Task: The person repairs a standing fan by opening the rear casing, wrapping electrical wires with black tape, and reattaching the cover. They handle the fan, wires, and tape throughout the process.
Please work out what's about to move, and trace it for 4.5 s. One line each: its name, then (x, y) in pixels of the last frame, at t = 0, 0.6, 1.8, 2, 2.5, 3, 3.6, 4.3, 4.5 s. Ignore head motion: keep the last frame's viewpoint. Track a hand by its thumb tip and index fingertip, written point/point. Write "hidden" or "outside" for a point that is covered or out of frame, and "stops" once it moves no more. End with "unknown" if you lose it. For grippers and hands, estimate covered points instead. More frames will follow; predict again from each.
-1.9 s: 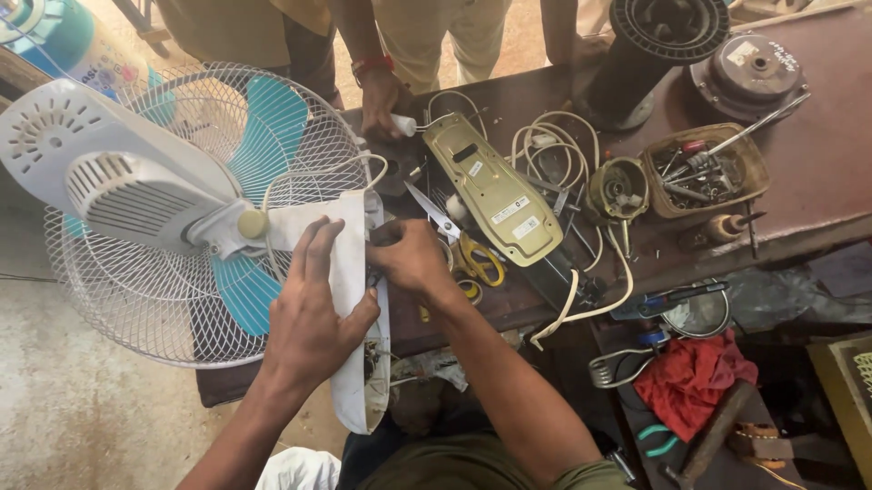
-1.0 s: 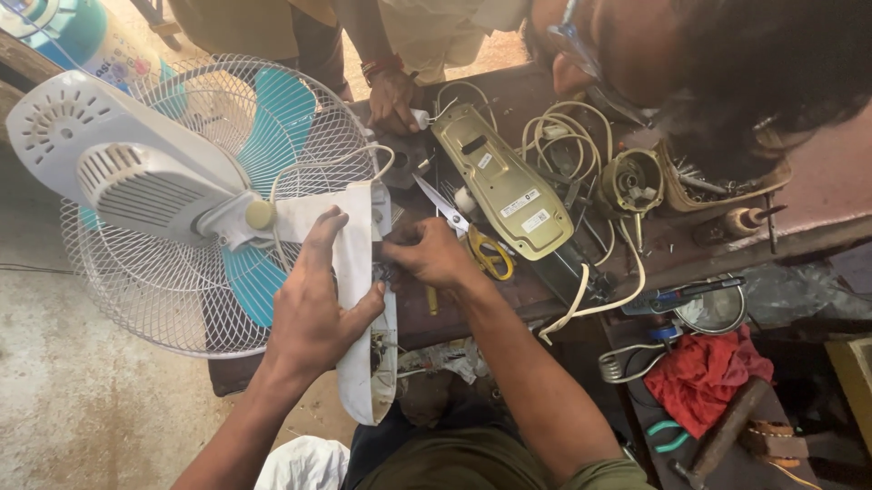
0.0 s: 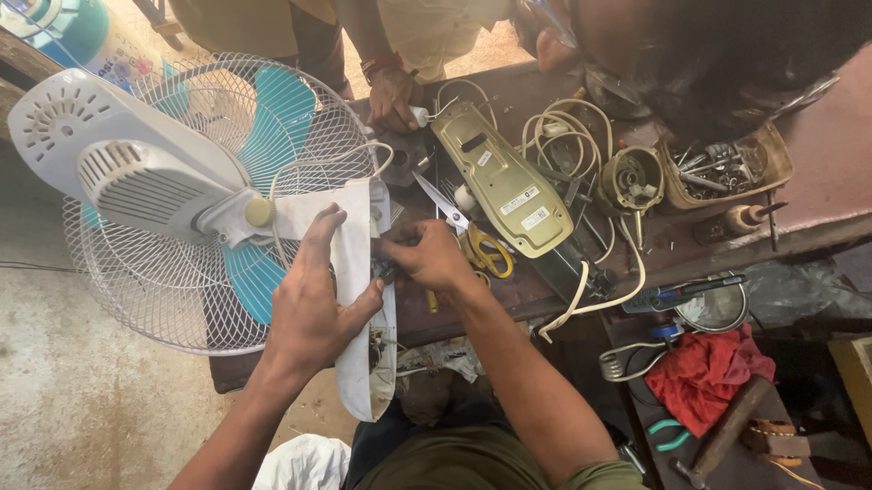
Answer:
white fan with blue blades: (232, 220) (232, 220) (252, 216) (252, 217) (257, 227) (259, 223) (253, 224) (247, 231) (242, 234)
left hand: (379, 286)/(335, 210) (380, 285)/(338, 210) (383, 202)/(379, 199) (385, 206)/(380, 200) (378, 209)/(370, 204) (379, 205)/(386, 195) (391, 228)/(380, 202) (400, 306)/(363, 230) (382, 291)/(351, 232)
right hand: (379, 244)/(382, 250) (379, 245)/(380, 238) (377, 235)/(384, 226) (378, 233)/(380, 228) (377, 249)/(382, 235) (389, 246)/(386, 228) (391, 249)/(399, 209) (411, 284)/(403, 263) (400, 284)/(388, 265)

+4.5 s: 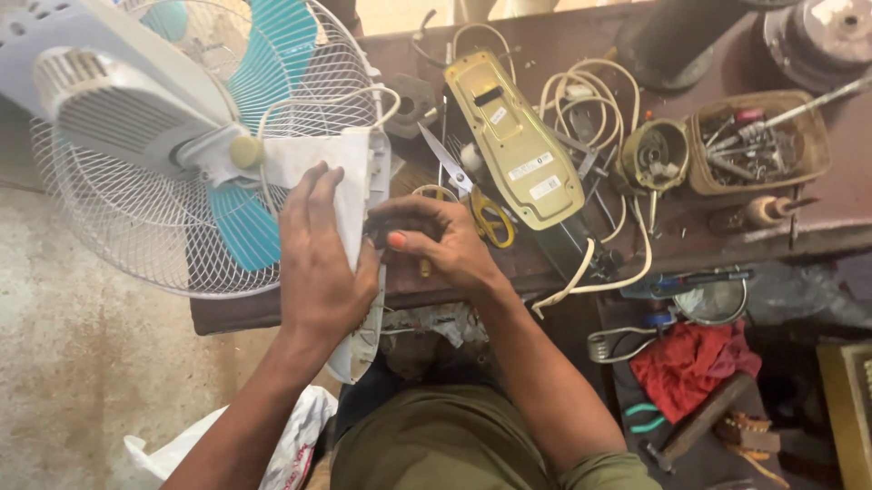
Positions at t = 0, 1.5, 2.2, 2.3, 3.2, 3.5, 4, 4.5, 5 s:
white fan with blue blades: (221, 161) (229, 172) (229, 172) (229, 172) (229, 172) (243, 180) (269, 205) (270, 200) (273, 197)
gold metal cover plate: (515, 142) (455, 255) (500, 300) (491, 301) (453, 316) (458, 302) (443, 292) (442, 293) (428, 271)
left hand: (367, 240)/(337, 167) (313, 336)/(288, 308) (422, 336)/(406, 317) (428, 346)/(423, 334) (336, 398)/(336, 386) (360, 382)/(333, 344) (398, 371)/(376, 358) (390, 346)/(377, 340) (393, 359)/(385, 357)
right hand: (387, 235)/(377, 212) (478, 302)/(447, 248) (524, 343)/(494, 291) (516, 347)/(487, 295) (481, 358)/(448, 310) (489, 346)/(455, 294) (473, 330)/(440, 285) (471, 331)/(439, 287) (450, 317)/(428, 270)

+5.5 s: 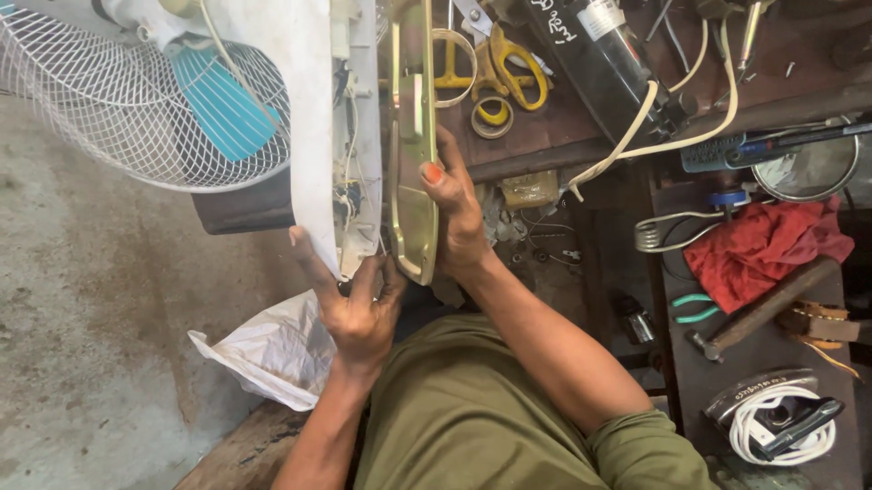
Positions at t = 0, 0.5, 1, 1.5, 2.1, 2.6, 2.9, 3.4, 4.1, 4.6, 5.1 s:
white fan with blue blades: (184, 34) (194, 34) (187, 40) (174, 39) (158, 44) (170, 46) (192, 50) (221, 28) (219, 49) (203, 39) (210, 41)
gold metal cover plate: (413, 136) (418, 135) (410, 137) (410, 138) (413, 134) (440, 133) (463, 64) (476, 76) stops
left hand: (391, 258)/(379, 251) (391, 270)/(379, 272) (387, 270)/(370, 269) (360, 239)/(354, 241) (359, 236)/(352, 246) (383, 263)/(371, 258) (385, 270)/(378, 256) (391, 265)/(383, 253) (223, 257)/(283, 215) (283, 266)/(337, 227) (270, 279)/(333, 230)
right hand: (433, 174)/(412, 122) (433, 172)/(417, 113) (439, 173)/(411, 127) (435, 177)/(409, 137) (446, 169)/(417, 132) (464, 163)/(435, 117) (433, 110)/(472, 37) (381, 194)/(381, 187) (440, 203)/(421, 190) (444, 224)/(429, 220) (439, 251)/(404, 233)

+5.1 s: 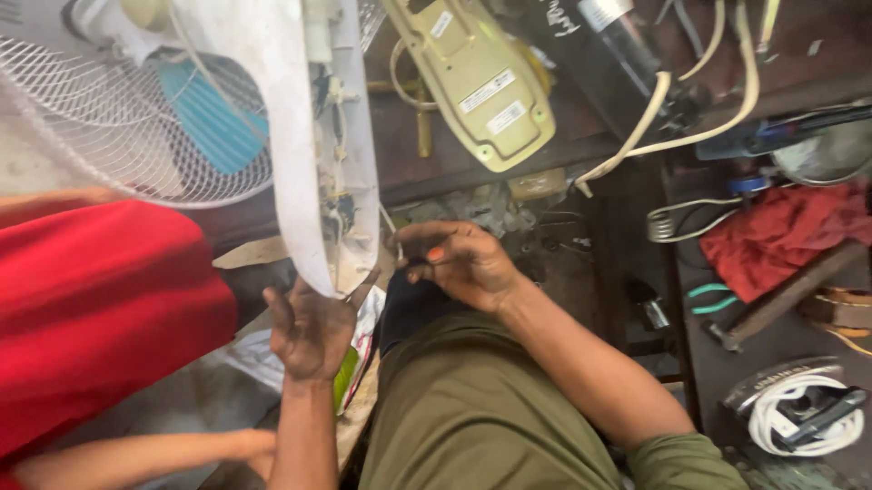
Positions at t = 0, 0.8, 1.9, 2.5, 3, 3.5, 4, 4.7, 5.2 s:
white fan with blue blades: (161, 48) (122, 80) (43, 148) (43, 148) (43, 148) (43, 148) (19, 91) outside (25, 9)
gold metal cover plate: (466, 65) (568, 40) (673, 10) (546, 79) (601, 15) (453, 117) (376, 113) (363, 128) (333, 116)
left hand: (262, 293)/(327, 236) (258, 302)/(312, 246) (317, 326)/(318, 317) (313, 319)/(304, 298) (362, 368)/(351, 327) (347, 273)/(335, 251) (367, 264)/(332, 217) (363, 266)/(328, 203) (374, 277)/(342, 211)
right hand: (439, 254)/(401, 236) (618, 57)/(618, 30) (737, 17)/outside (566, 207)/(538, 71) (655, 148)/outside (455, 186)/(447, 118) (403, 213)/(401, 116) (377, 226)/(397, 143) (325, 229)/(372, 141)

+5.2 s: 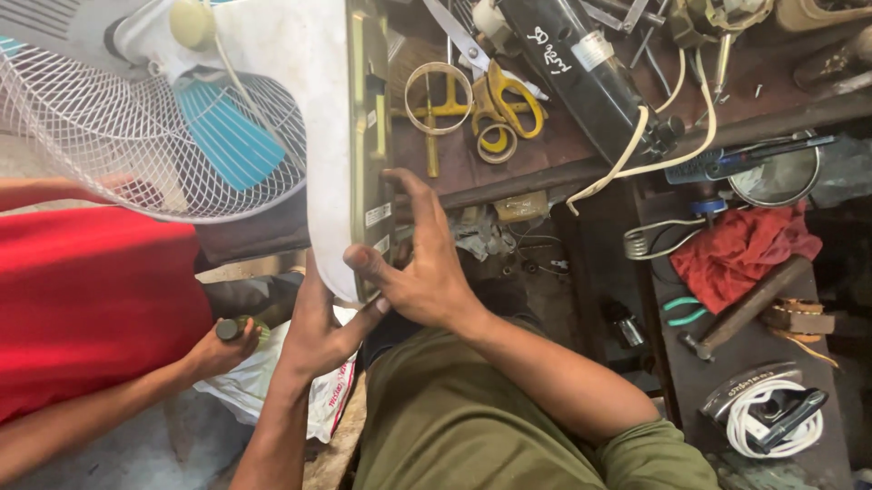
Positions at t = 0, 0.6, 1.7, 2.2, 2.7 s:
white fan with blue blades: (188, 65) (204, 32) outside outside outside
left hand: (387, 300)/(357, 236) (383, 271)/(294, 230) (354, 205)/(327, 166) (381, 202)/(327, 140) (354, 124)/(311, 52)
right hand: (352, 254)/(392, 171) (397, 200)/(394, 158) (391, 124)/(374, 87) (385, 127)/(373, 91) (391, 133)/(382, 115)

